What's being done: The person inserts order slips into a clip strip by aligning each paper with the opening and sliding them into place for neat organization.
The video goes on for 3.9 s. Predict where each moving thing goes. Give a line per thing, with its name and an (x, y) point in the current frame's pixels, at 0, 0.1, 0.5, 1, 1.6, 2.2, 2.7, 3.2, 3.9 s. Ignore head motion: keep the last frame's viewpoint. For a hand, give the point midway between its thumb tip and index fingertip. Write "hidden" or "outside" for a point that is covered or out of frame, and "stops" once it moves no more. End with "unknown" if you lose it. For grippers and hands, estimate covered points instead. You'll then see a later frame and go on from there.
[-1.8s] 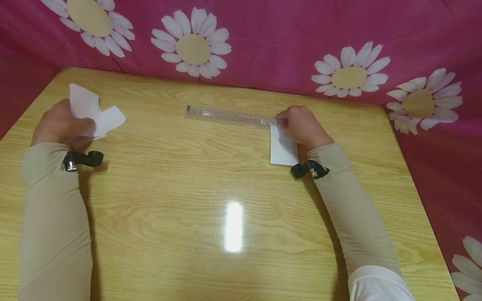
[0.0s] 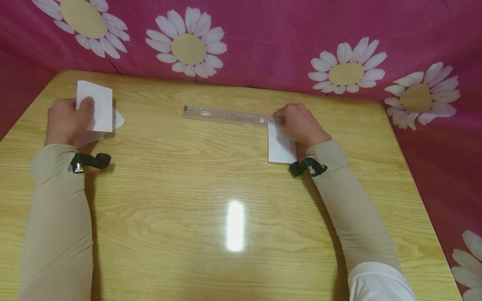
white paper order slip: (95, 106) (96, 105) (100, 104) (110, 106) (122, 106) (133, 109) (142, 112) (149, 114) (156, 117)
left hand: (95, 103) (96, 102) (103, 101) (113, 102) (128, 109) (137, 113) (143, 114) (149, 115) (156, 118)

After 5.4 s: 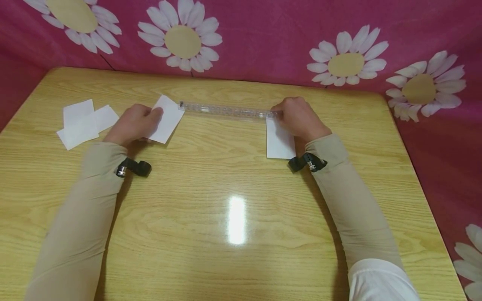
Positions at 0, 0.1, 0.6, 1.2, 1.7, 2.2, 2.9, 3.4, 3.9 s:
white paper order slip: (163, 119) (164, 119) (166, 116) (172, 118) (177, 119) (181, 121) (183, 121) stops
left hand: (166, 120) (166, 120) (172, 123) (178, 123) (182, 124) (184, 125) (186, 123) stops

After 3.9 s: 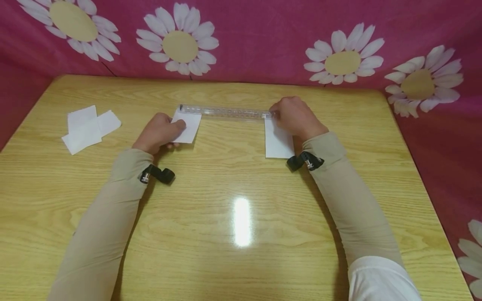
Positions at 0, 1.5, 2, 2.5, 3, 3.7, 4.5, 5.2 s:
white paper order slip: (185, 125) (194, 124) (198, 124) (199, 124) (202, 125) (206, 125) (209, 125) (214, 125)
left hand: (188, 129) (197, 130) (201, 130) (203, 130) (205, 131) (209, 131) (214, 130) (216, 129)

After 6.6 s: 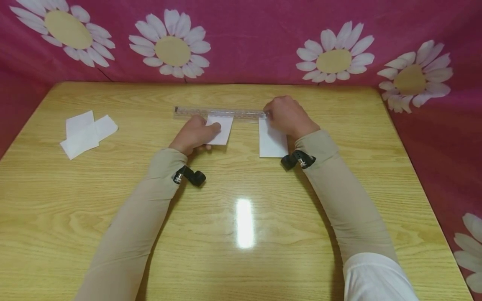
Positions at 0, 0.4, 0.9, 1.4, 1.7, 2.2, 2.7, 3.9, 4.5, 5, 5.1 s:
white paper order slip: (218, 128) (220, 128) (221, 128) (226, 128) (228, 128) (232, 128) (235, 129) (242, 130) stops
left hand: (221, 132) (222, 132) (225, 132) (230, 132) (230, 130) (231, 127) (235, 128) (241, 125) stops

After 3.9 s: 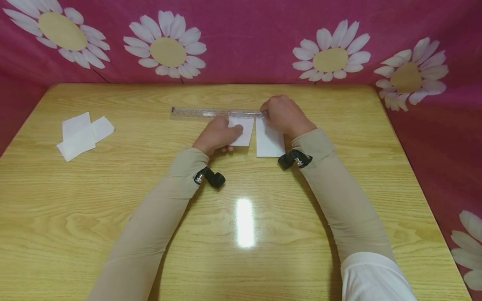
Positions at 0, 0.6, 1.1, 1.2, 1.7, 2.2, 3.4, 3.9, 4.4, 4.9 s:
left hand: (238, 125) (239, 125) (236, 127) (236, 127) (237, 127) (238, 129) (236, 139) (230, 140) (212, 126) (191, 120)

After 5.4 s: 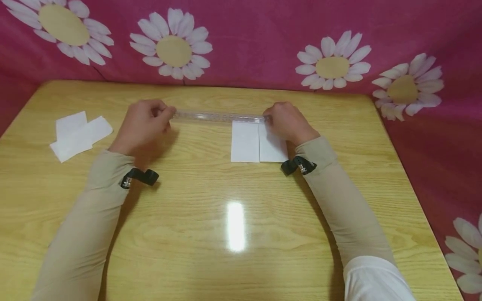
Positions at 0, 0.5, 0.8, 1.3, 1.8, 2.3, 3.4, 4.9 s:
left hand: (180, 116) (159, 107) (149, 101) (128, 97) (108, 99) (92, 106) (76, 125) (76, 126)

